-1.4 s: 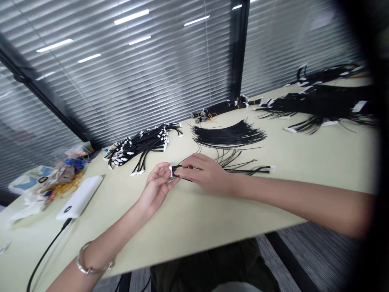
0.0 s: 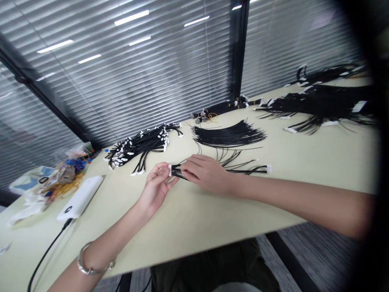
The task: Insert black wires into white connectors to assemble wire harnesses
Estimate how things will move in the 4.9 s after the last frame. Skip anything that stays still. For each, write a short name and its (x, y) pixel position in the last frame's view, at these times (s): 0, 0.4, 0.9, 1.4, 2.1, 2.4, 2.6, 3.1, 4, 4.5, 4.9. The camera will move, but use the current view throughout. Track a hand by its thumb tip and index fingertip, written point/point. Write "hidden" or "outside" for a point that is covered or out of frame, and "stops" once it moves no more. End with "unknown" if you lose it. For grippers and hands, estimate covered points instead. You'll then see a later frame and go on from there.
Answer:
left hand: (170, 172)/(167, 165) (169, 171)/(168, 165) (170, 172)/(168, 165) (172, 180)/(176, 169) (173, 186)/(175, 176) (174, 186)/(176, 177) (174, 183)/(174, 173) (173, 176)/(172, 167) stops
right hand: (185, 173)/(184, 173) (185, 172)/(185, 172) (188, 173)/(184, 173) (186, 178)/(186, 177) (186, 183)/(186, 181) (186, 184)/(187, 181) (187, 182)/(185, 180) (186, 175)/(186, 176) (187, 176)/(183, 174) (187, 176)/(183, 174) (186, 174)/(186, 172)

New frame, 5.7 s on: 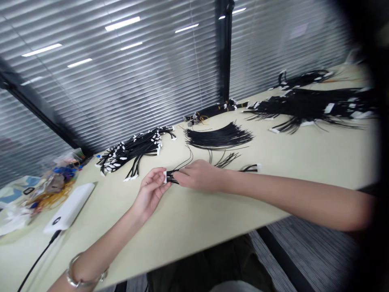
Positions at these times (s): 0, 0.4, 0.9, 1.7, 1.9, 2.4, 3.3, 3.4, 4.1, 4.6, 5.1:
black wire harness with white connectors: (212, 170) (212, 170) (213, 170) (213, 170) (213, 170) (212, 170) (190, 173) (186, 174) stops
left hand: (165, 177)/(164, 169) (165, 177)/(164, 170) (166, 180)/(165, 173) (169, 183)/(167, 177) (170, 183)/(168, 178) (167, 178)/(166, 174) (150, 175)/(149, 172) (147, 175)/(146, 172) (144, 176)/(143, 172) stops
right hand: (183, 176)/(179, 177) (183, 176)/(180, 177) (181, 179)/(179, 180) (181, 182)/(181, 183) (181, 182)/(180, 184) (182, 179)/(177, 177) (184, 177)/(181, 175) (187, 173)/(182, 171) (215, 154)/(215, 152) (212, 152)/(213, 149) (210, 155)/(209, 147)

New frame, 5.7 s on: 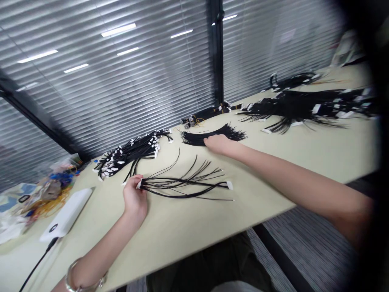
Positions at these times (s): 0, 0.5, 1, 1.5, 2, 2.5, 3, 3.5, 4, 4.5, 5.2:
black wire harness with white connectors: (185, 182) (189, 180) (194, 175) (201, 173) (202, 174) (204, 173) (207, 172) (208, 171) (208, 171) (212, 172) (212, 172)
single black wire: hidden (199, 153) (192, 122) (208, 170) (215, 183) (214, 197) (211, 206) (210, 207) (202, 216) (210, 223) (212, 224)
left hand: (141, 180)/(140, 177) (146, 176)/(145, 175) (156, 177)/(157, 174) (159, 178)/(158, 173) (162, 180)/(161, 174) (162, 179)/(162, 174) (164, 181)/(163, 175) (163, 180)/(163, 174) (164, 180)/(163, 174) (165, 181)/(164, 175) (165, 184)/(164, 177)
right hand: (211, 145)/(208, 144) (191, 141)/(189, 143) (177, 149)/(177, 151) (173, 170)/(171, 174) (179, 158)/(178, 164) (178, 170)/(175, 171) (174, 178)/(173, 177) (174, 183)/(175, 181) (174, 184)/(177, 181) (174, 186)/(178, 183) (175, 187)/(179, 184)

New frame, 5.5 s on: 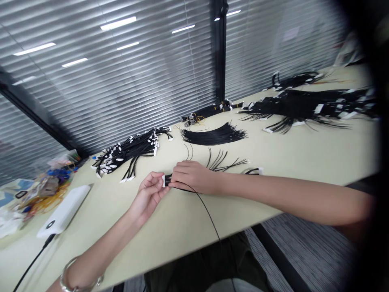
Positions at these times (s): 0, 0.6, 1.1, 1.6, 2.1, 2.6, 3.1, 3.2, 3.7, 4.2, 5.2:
black wire harness with white connectors: (211, 170) (210, 171) (209, 169) (208, 167) (208, 168) (208, 167) (205, 172) (202, 174) (198, 177) stops
single black wire: (213, 223) (209, 223) (206, 223) (203, 223) (210, 223) (209, 222) hidden hidden hidden hidden hidden
left hand: (164, 181)/(162, 176) (166, 185)/(164, 180) (165, 183)/(162, 179) (165, 182)/(163, 176) (167, 184)/(163, 180) (165, 182)/(163, 177) (169, 184)/(167, 178) (169, 187)/(168, 181) (163, 193)/(165, 187) (156, 188)/(156, 182) (157, 188)/(157, 182)
right hand: (173, 186)/(175, 182) (173, 188)/(175, 184) (172, 186)/(174, 183) (174, 181)/(174, 182) (172, 183)/(173, 183) (172, 182)/(171, 182) (176, 156)/(176, 167) (179, 150)/(178, 160) (197, 134)/(195, 139) (219, 137)/(219, 137) (226, 130)/(224, 128)

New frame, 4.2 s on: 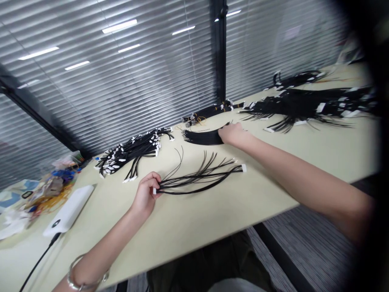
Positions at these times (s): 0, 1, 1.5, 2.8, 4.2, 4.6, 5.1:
black wire harness with white connectors: (199, 177) (200, 177) (201, 177) (210, 170) (210, 171) (208, 170) (207, 171)
single black wire: hidden hidden (178, 146) (206, 148) (214, 182) (213, 191) (212, 187)
left hand: (159, 188)/(159, 182) (159, 188)/(159, 182) (160, 186)/(160, 181) (170, 181)/(170, 178) (171, 184)/(171, 178) (167, 183)/(167, 178) (167, 183)/(166, 178)
right hand: (220, 137)/(220, 137) (227, 130)/(225, 128) (196, 129)/(194, 130) (173, 177)/(172, 178) (176, 178)/(173, 180) (181, 181)/(169, 184) (180, 188)/(170, 190)

